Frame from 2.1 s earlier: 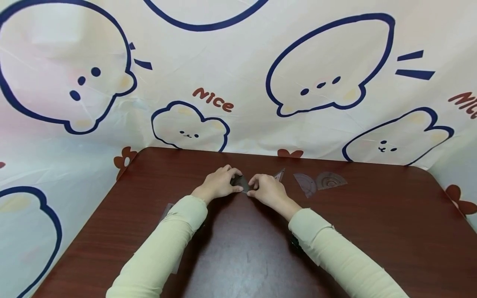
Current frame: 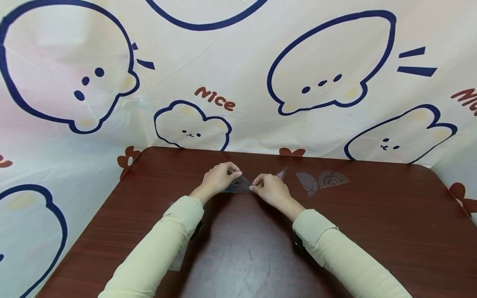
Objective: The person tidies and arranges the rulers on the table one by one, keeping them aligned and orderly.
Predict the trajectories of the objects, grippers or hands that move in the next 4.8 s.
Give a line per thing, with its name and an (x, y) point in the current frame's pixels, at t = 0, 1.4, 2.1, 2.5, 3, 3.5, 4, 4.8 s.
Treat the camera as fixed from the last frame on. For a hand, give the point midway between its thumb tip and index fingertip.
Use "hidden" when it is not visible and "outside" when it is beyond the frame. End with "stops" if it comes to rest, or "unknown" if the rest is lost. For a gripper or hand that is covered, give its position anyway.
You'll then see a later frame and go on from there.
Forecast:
blue-gray transparent set square: (240, 185) (241, 205) (234, 226) (228, 239) (224, 250) (220, 260) stops
left hand: (236, 173) (228, 203) (221, 222) (215, 234) (210, 246) (204, 260) stops
right hand: (246, 187) (249, 208) (243, 230) (238, 240) (232, 252) (227, 261) (224, 263) (223, 264)

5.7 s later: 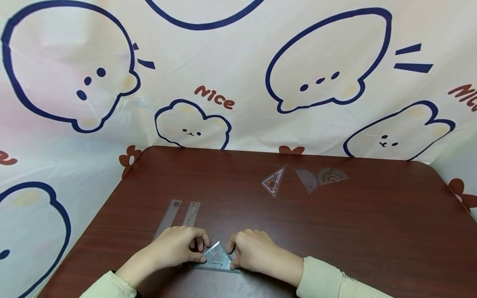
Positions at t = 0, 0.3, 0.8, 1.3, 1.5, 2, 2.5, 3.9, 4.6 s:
blue-gray transparent set square: (218, 259) (218, 259) (234, 271) stops
left hand: (203, 255) (203, 256) (213, 240) (223, 226) (226, 220) (231, 206) (243, 199) (262, 183) (265, 188)
right hand: (224, 261) (224, 262) (230, 249) (239, 238) (244, 234) (254, 220) (266, 208) (283, 171) (284, 167)

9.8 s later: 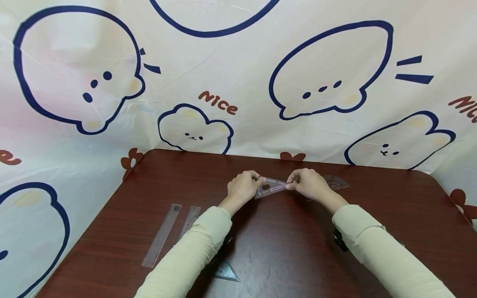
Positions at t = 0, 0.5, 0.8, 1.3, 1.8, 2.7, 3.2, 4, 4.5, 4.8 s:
pink transparent set square: (270, 187) (271, 192) (273, 197) (275, 204) (276, 215) (276, 239) (274, 252) (273, 270) (271, 273) (270, 273)
left hand: (260, 180) (262, 183) (264, 187) (268, 195) (269, 203) (269, 226) (268, 238) (265, 255) (263, 259) (262, 258)
right hand: (282, 186) (285, 195) (287, 200) (290, 209) (292, 220) (295, 245) (294, 260) (292, 276) (291, 282) (290, 282)

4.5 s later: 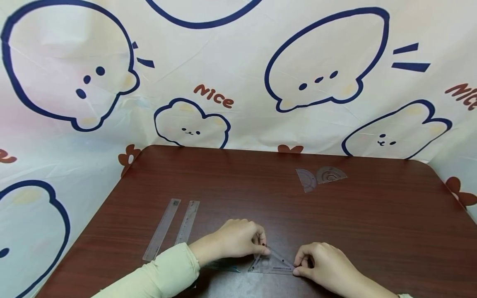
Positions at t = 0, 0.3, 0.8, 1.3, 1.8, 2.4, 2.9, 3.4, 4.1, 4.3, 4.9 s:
left hand: (262, 252) (261, 251) (260, 251) (259, 251) (259, 250) (260, 247) (265, 237) (267, 228) (270, 222) (271, 219) (277, 208)
right hand: (289, 272) (289, 272) (287, 273) (288, 274) (287, 273) (288, 269) (291, 251) (295, 237) (297, 226) (298, 223) (303, 213)

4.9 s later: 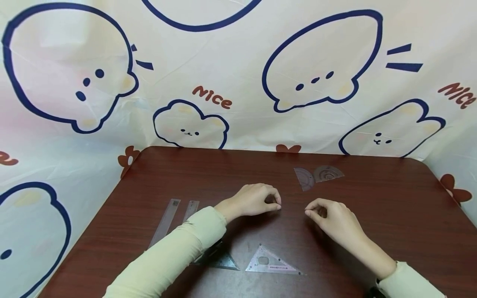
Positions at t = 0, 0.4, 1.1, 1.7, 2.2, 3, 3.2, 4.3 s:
left hand: (275, 207) (280, 200) (285, 187) (290, 179) (292, 174) (294, 172) (294, 171) (292, 176)
right hand: (301, 211) (305, 206) (310, 197) (309, 190) (306, 185) (302, 182) stops

